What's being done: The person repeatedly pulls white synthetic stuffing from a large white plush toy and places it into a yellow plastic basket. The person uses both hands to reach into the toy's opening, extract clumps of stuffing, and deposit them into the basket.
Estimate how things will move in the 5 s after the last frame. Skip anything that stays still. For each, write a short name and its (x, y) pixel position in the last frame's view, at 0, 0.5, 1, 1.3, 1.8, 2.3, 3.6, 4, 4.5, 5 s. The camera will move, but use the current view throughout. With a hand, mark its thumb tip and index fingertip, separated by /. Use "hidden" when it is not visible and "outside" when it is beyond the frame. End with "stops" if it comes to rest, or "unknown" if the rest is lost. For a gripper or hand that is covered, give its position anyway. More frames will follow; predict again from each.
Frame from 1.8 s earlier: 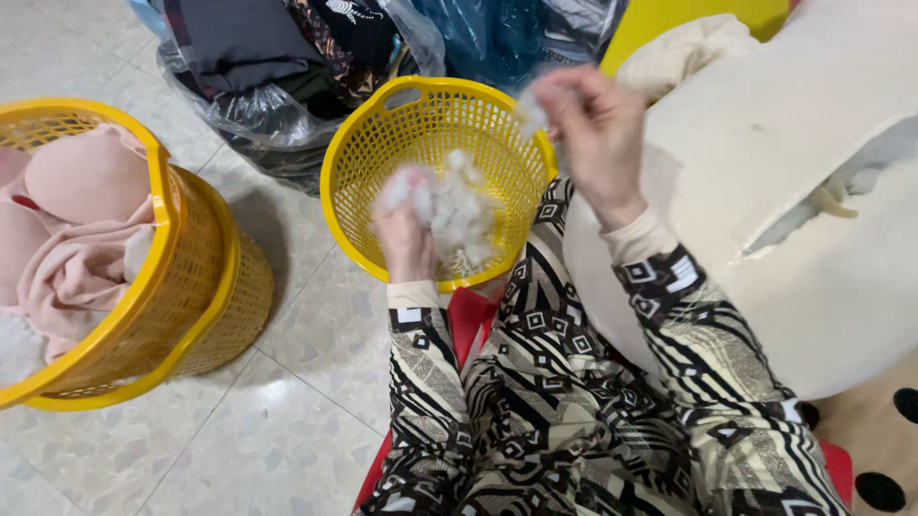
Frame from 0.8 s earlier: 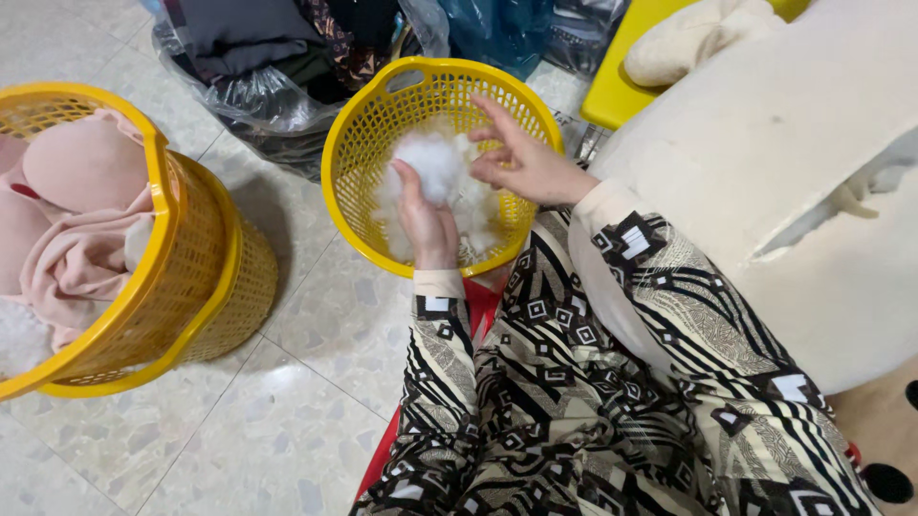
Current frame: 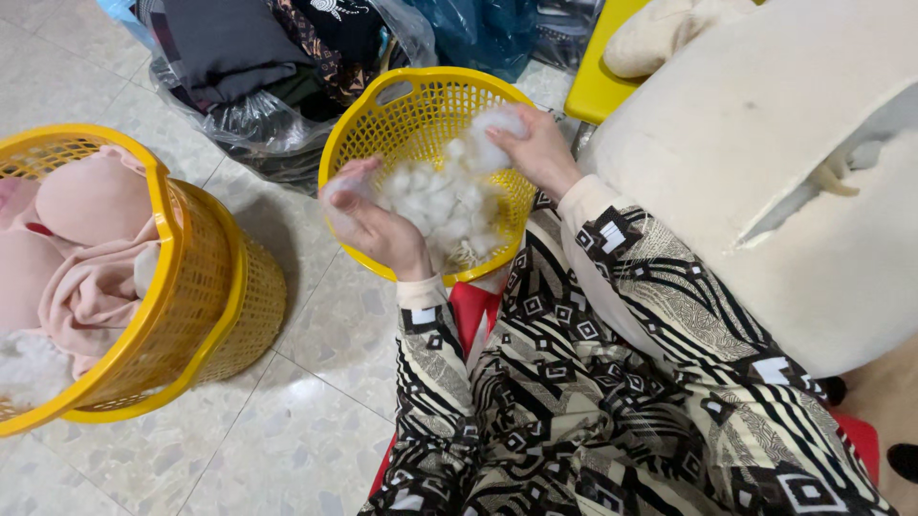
clump of white stuffing: (495, 136) (470, 156) (478, 181) (424, 191) (397, 190) (435, 168) hidden hidden hidden hidden
clump of white stuffing: hidden hidden hidden hidden hidden hidden hidden hidden (804, 203) (801, 264)
left hand: (349, 193)/(375, 177) (423, 170)/(407, 153) (456, 165)/(465, 169) (404, 176)/(416, 172) (388, 185)/(388, 183) (426, 170)/(415, 171) (786, 106)/(783, 98) (802, 139)/(790, 53) (733, 109)/(745, 50) (733, 128)/(761, 67)
right hand: (486, 131)/(486, 114) (477, 160)/(474, 136) (471, 175)/(475, 162) (511, 96)/(509, 95) (498, 190)/(492, 119) (472, 161)/(488, 87) (795, 128)/(887, 76) (827, 95)/(822, 95) (799, 250)/(793, 224) (820, 294)/(826, 279)

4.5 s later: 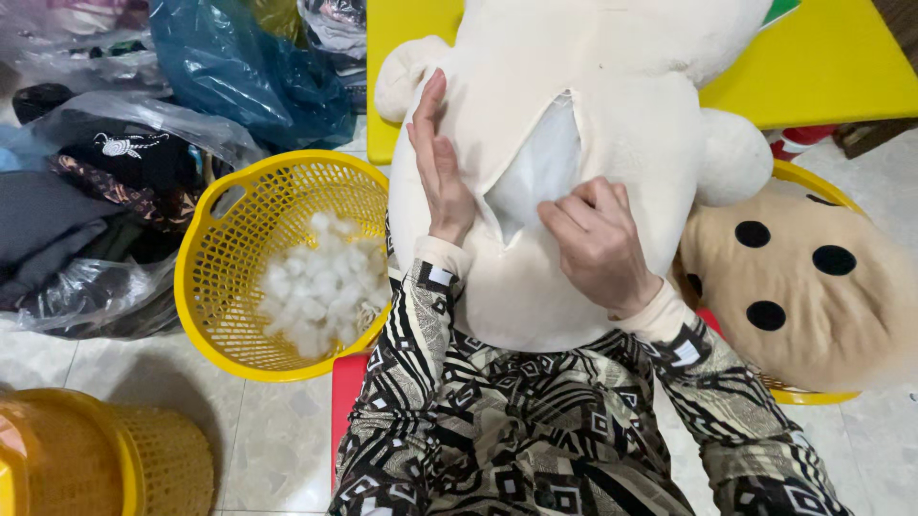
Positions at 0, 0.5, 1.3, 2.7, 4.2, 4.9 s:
clump of white stuffing: (542, 186) (563, 237) (380, 268) (200, 312) hidden hidden
left hand: (441, 140)/(441, 79) (426, 170)/(446, 96) (365, 287)/(356, 256) (195, 326)/(173, 315) (251, 322)/(140, 301) (463, 188)/(417, 122)
right hand: (560, 224)/(542, 207) (588, 256)/(584, 243) (386, 305)/(384, 215) (260, 327)/(236, 259) (309, 292)/(252, 232) (531, 165)/(575, 69)

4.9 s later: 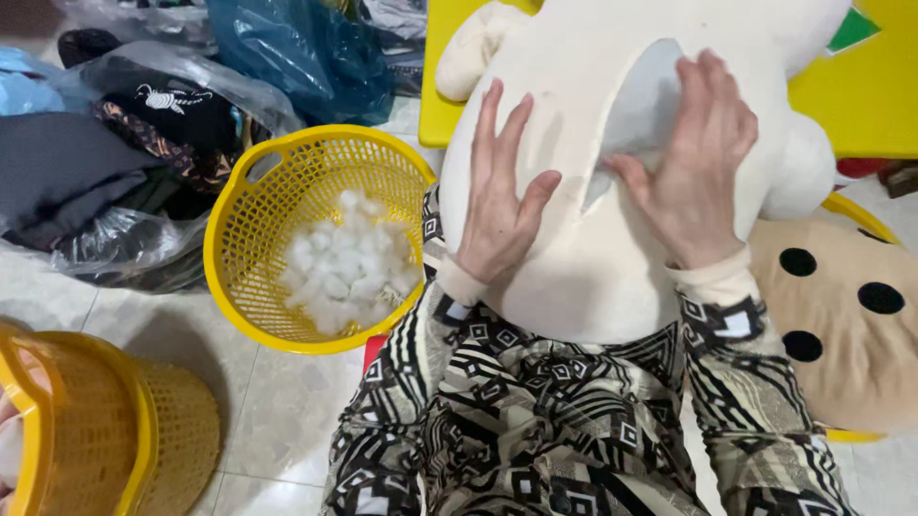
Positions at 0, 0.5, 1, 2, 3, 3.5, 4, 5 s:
clump of white stuffing: hidden (626, 145) (626, 192) (574, 254) (307, 285) (292, 267) (317, 269) (226, 284)
left hand: (553, 175)/(516, 107) (570, 176)/(550, 92) (631, 250)/(613, 147) (498, 261)/(528, 237) (261, 277)/(277, 260) (287, 263)/(269, 247) (322, 281)/(265, 237) (225, 279)/(217, 275)
right hand: (612, 164)/(681, 70) (664, 157)/(651, 140) (668, 210)/(657, 188) (640, 146)/(633, 100) (347, 309)/(311, 268) (326, 290)/(324, 219) (361, 273)/(348, 250) (355, 252)/(329, 193)

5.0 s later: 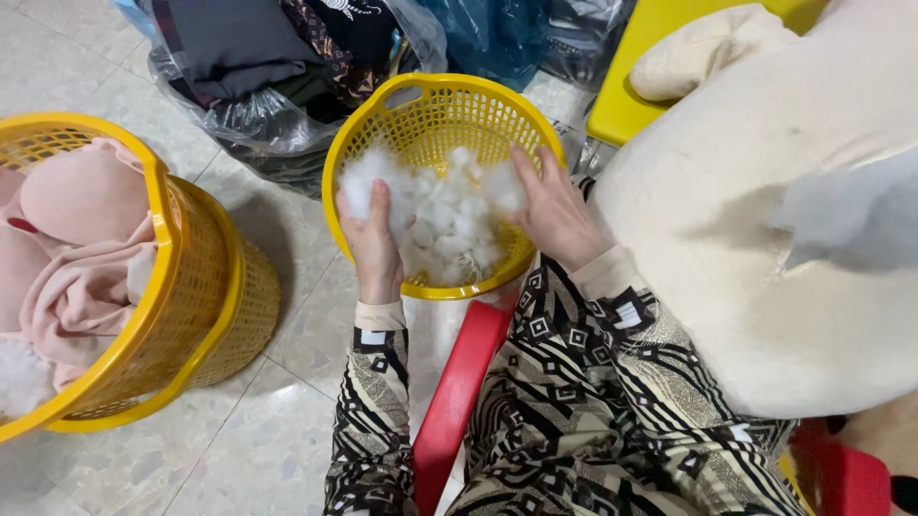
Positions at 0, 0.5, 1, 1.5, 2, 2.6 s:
clump of white stuffing: (373, 186) (449, 190) (492, 220) (544, 187) (561, 185) (520, 228)
left hand: (377, 182)/(365, 175) (431, 191)/(446, 170) (485, 200)/(488, 173) (330, 178)/(312, 147) (469, 200)/(433, 162) (521, 239)/(505, 191)
right hand: (510, 202)/(515, 134) (495, 211)/(527, 124) (492, 233)/(501, 214) (544, 202)/(555, 179) (562, 200)/(575, 170) (538, 236)/(547, 189)

